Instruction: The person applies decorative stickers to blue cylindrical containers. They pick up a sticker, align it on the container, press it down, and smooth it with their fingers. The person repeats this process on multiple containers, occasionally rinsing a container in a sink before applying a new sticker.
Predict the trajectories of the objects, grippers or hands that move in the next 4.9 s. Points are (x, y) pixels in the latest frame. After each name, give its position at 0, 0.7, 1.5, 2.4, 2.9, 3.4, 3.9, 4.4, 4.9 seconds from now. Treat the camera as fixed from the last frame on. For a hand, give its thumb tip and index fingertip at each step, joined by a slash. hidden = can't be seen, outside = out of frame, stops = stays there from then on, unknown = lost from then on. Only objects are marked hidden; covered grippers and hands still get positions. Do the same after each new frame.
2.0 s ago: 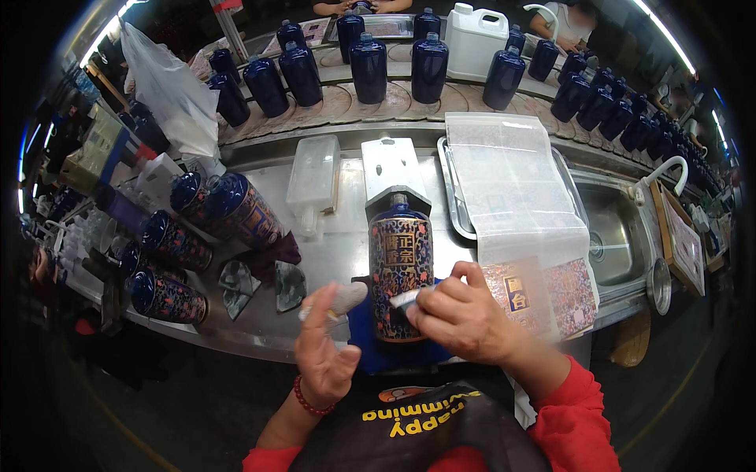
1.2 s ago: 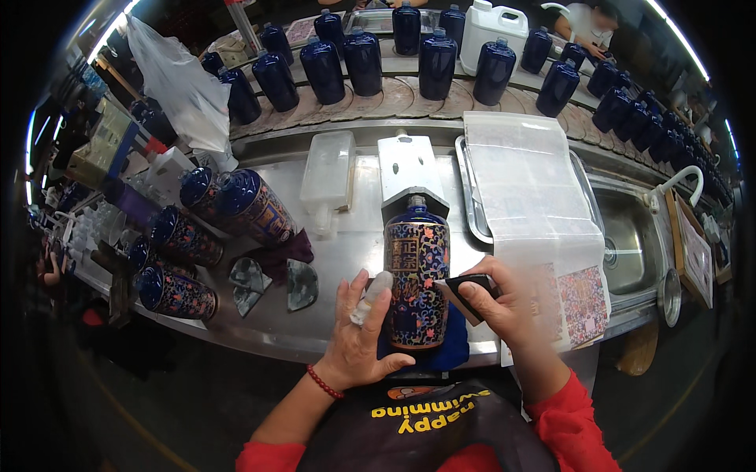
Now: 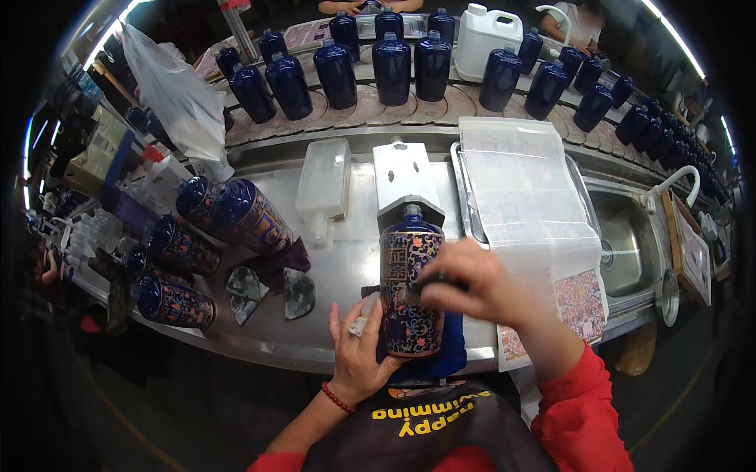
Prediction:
blue bottle with full floral decoration: (412, 287) (400, 287) (388, 282) (382, 279) (379, 277) (372, 274) (373, 274) (346, 280) (319, 292)
black squeegee card: (428, 287) (434, 242) (442, 270) (436, 272) (408, 282) (417, 329) (442, 310) (416, 337) (390, 362)
left hand: (412, 355)/(377, 301) (402, 354)/(364, 300) (370, 344)/(345, 262) (382, 298)/(372, 229) (376, 392)/(384, 343) (371, 372)/(368, 336) (356, 191)/(376, 208) (318, 203)/(334, 211) (248, 234)/(266, 231)
right hand: (424, 295)/(426, 283) (413, 272)/(416, 250) (438, 256)/(437, 256) (431, 258)/(432, 258) (409, 292)/(410, 276) (414, 335)/(416, 319) (451, 314)/(439, 294) (426, 387)/(404, 376) (384, 359)/(356, 327)

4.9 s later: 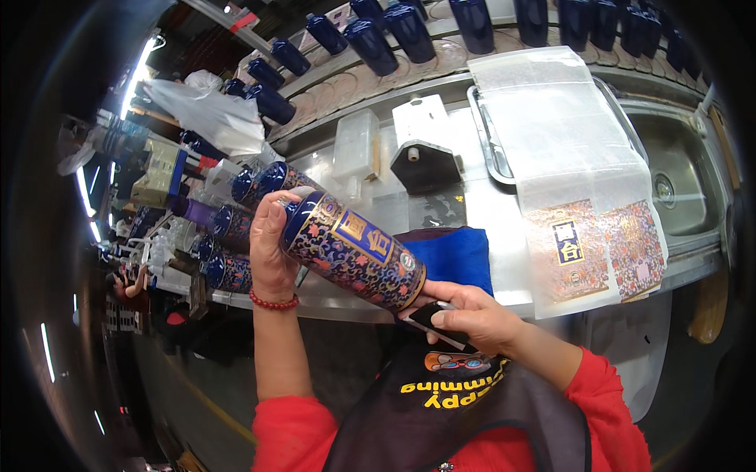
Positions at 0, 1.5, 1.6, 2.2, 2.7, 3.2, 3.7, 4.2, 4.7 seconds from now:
blue bottle with full floral decoration: (352, 250) (312, 301) (310, 304) (299, 388) (305, 381) (346, 380) (380, 390) (390, 395) hidden
black squeegee card: (439, 323) (415, 333) (413, 335) (380, 376) (359, 357) (379, 332) (391, 327) (375, 339) hidden
left hand: (275, 203)/(295, 198) (234, 272)/(244, 277) (234, 279)/(244, 282) (251, 402)/(252, 395) (278, 401)/(275, 398) (350, 378)/(347, 381) (382, 388)/(380, 393) (390, 394)/(387, 399) (373, 373)/(358, 375)
right hand: (432, 319)/(404, 287) (413, 330)/(375, 305) (410, 332)/(373, 308) (374, 378)/(348, 361) (353, 359)/(338, 348) (368, 330)/(360, 321) (377, 322)/(371, 310) (381, 333)/(363, 339) (397, 63)/(393, 53)

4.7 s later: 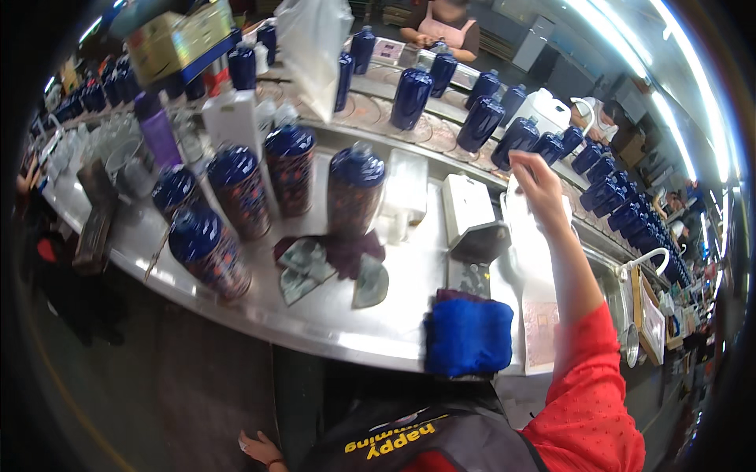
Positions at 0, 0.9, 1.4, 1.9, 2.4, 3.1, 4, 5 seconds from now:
glossy blue bottle: (481, 124) (538, 146) (604, 284) (614, 283) (592, 298) (585, 306) (587, 286) (599, 261)
left hand: (258, 433)/(240, 431) (427, 332)/(416, 291) (614, 305)/(593, 248) (573, 306)/(558, 271) (484, 322)/(468, 290) (461, 332)/(448, 302) (453, 341)/(444, 315) (570, 299)/(584, 233)
right hand: (514, 168)/(511, 157) (555, 124)/(558, 121) (632, 229)/(615, 229) (633, 268)/(631, 271) (590, 297)/(597, 295) (600, 304)/(600, 311) (584, 291)/(592, 290) (631, 235)/(621, 229)

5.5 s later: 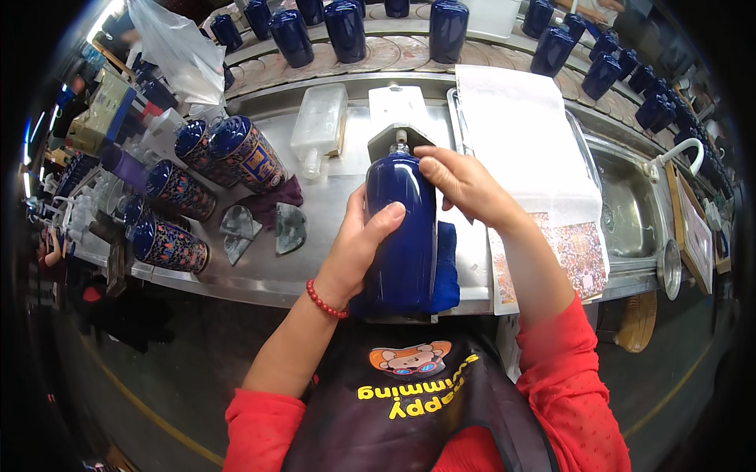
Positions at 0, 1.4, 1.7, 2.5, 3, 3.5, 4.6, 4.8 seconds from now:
glossy blue bottle: (400, 230) (402, 207) (399, 191) stops
floral decal with gold characters: (508, 269) (508, 269) (508, 269) (513, 256) (524, 254) (500, 158) (465, 211) (420, 229)
left hand: (401, 206)/(388, 184) (357, 190)/(387, 190) (359, 230)/(361, 210) (485, 218)/(470, 217) (500, 232)/(495, 230) (457, 218)/(450, 193) (414, 259)/(363, 169) (377, 202)/(370, 202)
right hand: (420, 157)/(413, 150) (429, 279)/(428, 211) (506, 249)/(495, 218) (540, 233)/(527, 210) (520, 231)/(519, 214) (505, 127)/(510, 127) (490, 163)/(523, 154) (429, 177)/(447, 169)

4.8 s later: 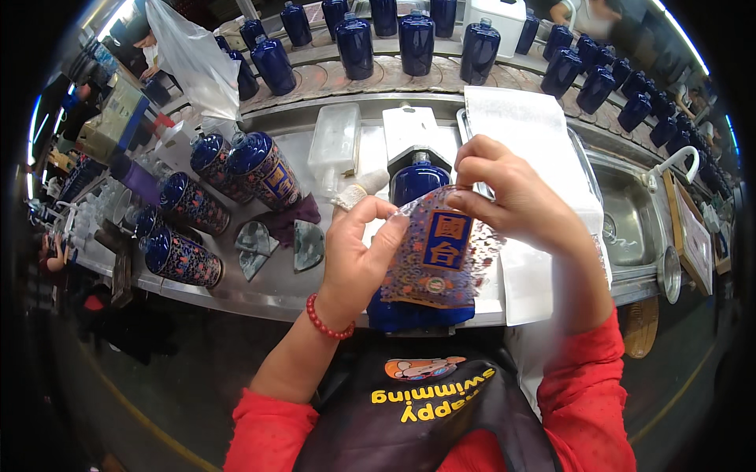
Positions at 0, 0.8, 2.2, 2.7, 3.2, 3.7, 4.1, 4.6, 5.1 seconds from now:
floral decal with gold characters: (443, 249) (427, 232) stops
left hand: (403, 223)/(395, 223) (390, 194)/(387, 202) (414, 250)/(394, 191) (415, 272)/(395, 197) unknown
right hand: (452, 200)/(469, 192) (442, 175)/(451, 170) (436, 253)/(444, 199) (437, 272)/(443, 205) (440, 286)/(445, 205) (444, 299)/(445, 204) (444, 292)/(449, 202) (440, 284)/(444, 201) (439, 263)/(447, 185)

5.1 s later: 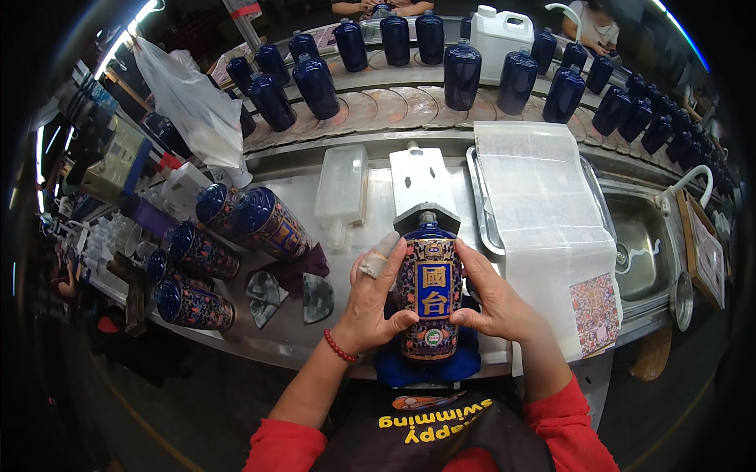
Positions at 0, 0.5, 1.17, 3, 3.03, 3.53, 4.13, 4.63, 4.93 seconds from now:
floral decal with gold characters: (432, 296) (432, 295) (432, 292) (446, 285) stops
left hand: (422, 323)/(400, 241) (422, 324)/(399, 240) (414, 349)/(403, 249) (436, 372)/(415, 324) (438, 374)/(417, 326) (437, 376)/(411, 329) (436, 374)/(433, 342) (427, 372)/(427, 343) (428, 361)/(394, 295)
right hand: (447, 324)/(457, 242) (448, 325)/(460, 239) (451, 354)/(459, 250) (469, 306)/(480, 303) (469, 306)/(480, 303) (470, 304)/(483, 301) (474, 339)/(469, 317) (462, 367)/(443, 350) (464, 353)/(447, 324)

